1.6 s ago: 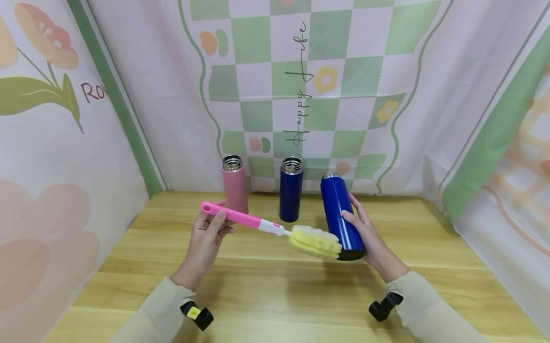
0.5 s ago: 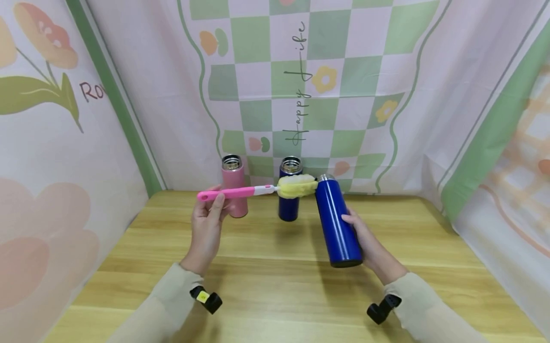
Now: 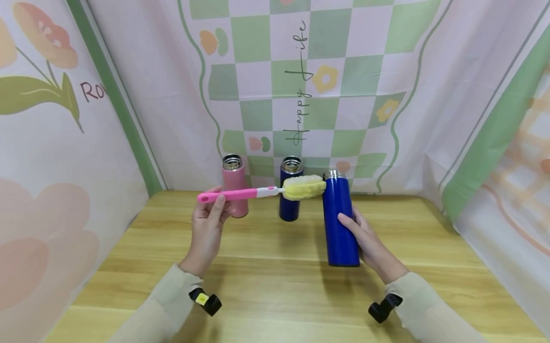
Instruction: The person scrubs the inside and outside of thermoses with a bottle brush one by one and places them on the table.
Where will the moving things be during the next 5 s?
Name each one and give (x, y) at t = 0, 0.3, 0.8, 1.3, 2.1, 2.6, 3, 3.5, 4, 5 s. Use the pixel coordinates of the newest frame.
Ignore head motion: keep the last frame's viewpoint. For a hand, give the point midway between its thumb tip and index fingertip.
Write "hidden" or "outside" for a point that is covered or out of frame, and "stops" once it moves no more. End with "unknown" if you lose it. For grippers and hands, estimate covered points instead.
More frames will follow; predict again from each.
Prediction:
pink-handled bottle brush with yellow sponge: (262, 192) (266, 201) (268, 215) (270, 220) (269, 221) (266, 202) (261, 193) (263, 193) (268, 201) (273, 220)
blue thermos: (339, 219) (344, 216) (343, 214) (346, 215) (346, 215) (346, 217) (343, 218) (342, 215) (346, 212) (349, 209)
left hand: (233, 191) (236, 195) (237, 201) (239, 205) (240, 205) (239, 195) (232, 190) (232, 191) (239, 195) (243, 206)
right hand: (353, 207) (359, 202) (364, 197) (365, 198) (366, 197) (363, 199) (357, 200) (362, 199) (369, 195) (369, 195)

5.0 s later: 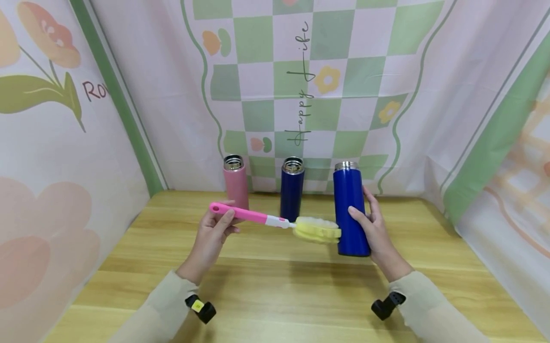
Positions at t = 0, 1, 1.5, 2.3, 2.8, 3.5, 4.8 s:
pink-handled bottle brush with yellow sponge: (274, 221) (272, 211) (265, 195) (271, 204) (270, 214) (268, 236) (284, 240)
left hand: (245, 206) (243, 200) (236, 192) (240, 196) (240, 202) (240, 213) (253, 217)

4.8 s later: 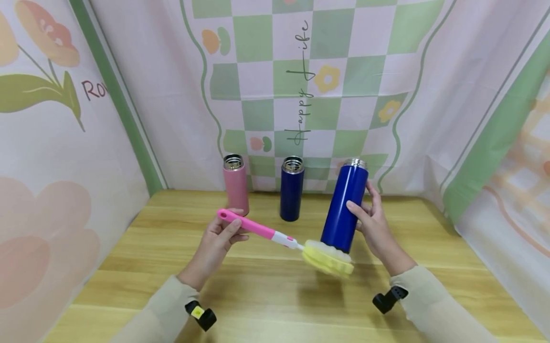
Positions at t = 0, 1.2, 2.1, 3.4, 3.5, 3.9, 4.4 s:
pink-handled bottle brush with yellow sponge: (284, 239) (283, 239) (293, 244) (288, 241) (287, 241) (283, 238) (275, 232)
blue thermos: (345, 207) (341, 207) (342, 207) (350, 204) (349, 203) (351, 198) (354, 195)
left hand: (253, 216) (259, 222) (266, 222) (262, 220) (262, 220) (260, 219) (253, 214)

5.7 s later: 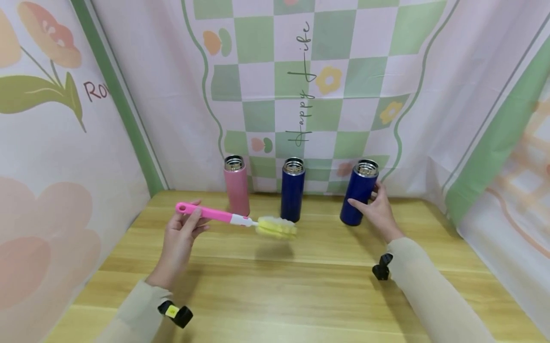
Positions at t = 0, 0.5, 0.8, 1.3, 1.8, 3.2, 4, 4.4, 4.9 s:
pink-handled bottle brush with yellow sponge: (237, 219) (237, 219) (236, 220) (227, 221) (223, 222) (220, 220) (208, 199) stops
blue thermos: (292, 191) (292, 191) (292, 191) (292, 191) (292, 191) (295, 193) (299, 201) (301, 209) (310, 215)
left hand: (212, 205) (210, 204) (211, 205) (205, 204) (200, 204) (195, 202) (173, 191) stops
right hand: (374, 188) (382, 184) (382, 184) (341, 188) (316, 187) (307, 189) (309, 197) (310, 204) (315, 213)

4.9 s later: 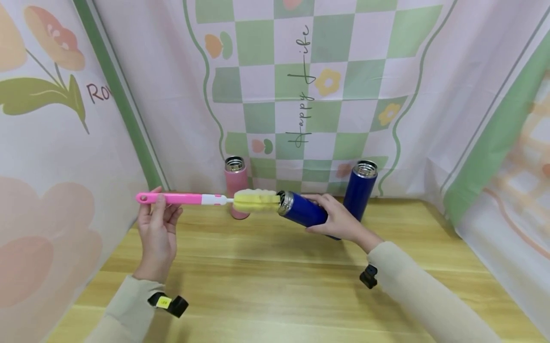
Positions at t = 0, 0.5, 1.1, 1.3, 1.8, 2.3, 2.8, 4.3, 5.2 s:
pink-handled bottle brush with yellow sponge: (209, 199) (214, 200) (223, 207) (226, 210) (231, 213) (238, 214) (247, 217) (273, 226) (266, 224)
blue thermos: (310, 214) (316, 217) (321, 222) (322, 224) (322, 228) (321, 230) (319, 233) (300, 237) (307, 236)
left hand: (172, 191) (180, 193) (192, 197) (194, 199) (200, 201) (208, 201) (218, 202) (254, 208) (240, 205)
right hand: (315, 213) (321, 218) (325, 223) (326, 224) (326, 228) (326, 231) (324, 233) (306, 237) (311, 236)

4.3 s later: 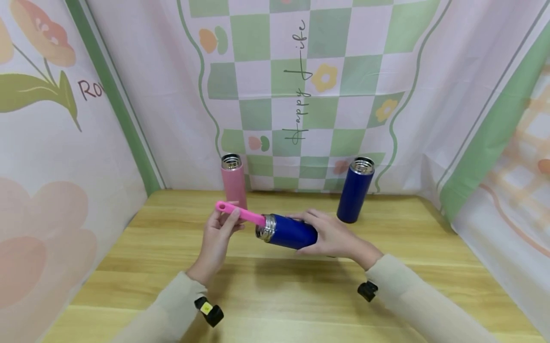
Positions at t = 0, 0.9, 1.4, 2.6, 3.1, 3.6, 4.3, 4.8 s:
pink-handled bottle brush with yellow sponge: (270, 224) (263, 222) (255, 218) (243, 213) (243, 215) (243, 220) (249, 219) (253, 219)
blue thermos: (297, 234) (304, 234) (308, 234) (321, 233) (322, 235) (319, 237) stops
left hand: (250, 207) (237, 203) (227, 199) (213, 196) (213, 198) (214, 203) (220, 202) (226, 202)
right hand: (304, 235) (309, 234) (313, 234) (326, 234) (327, 235) (324, 237) stops

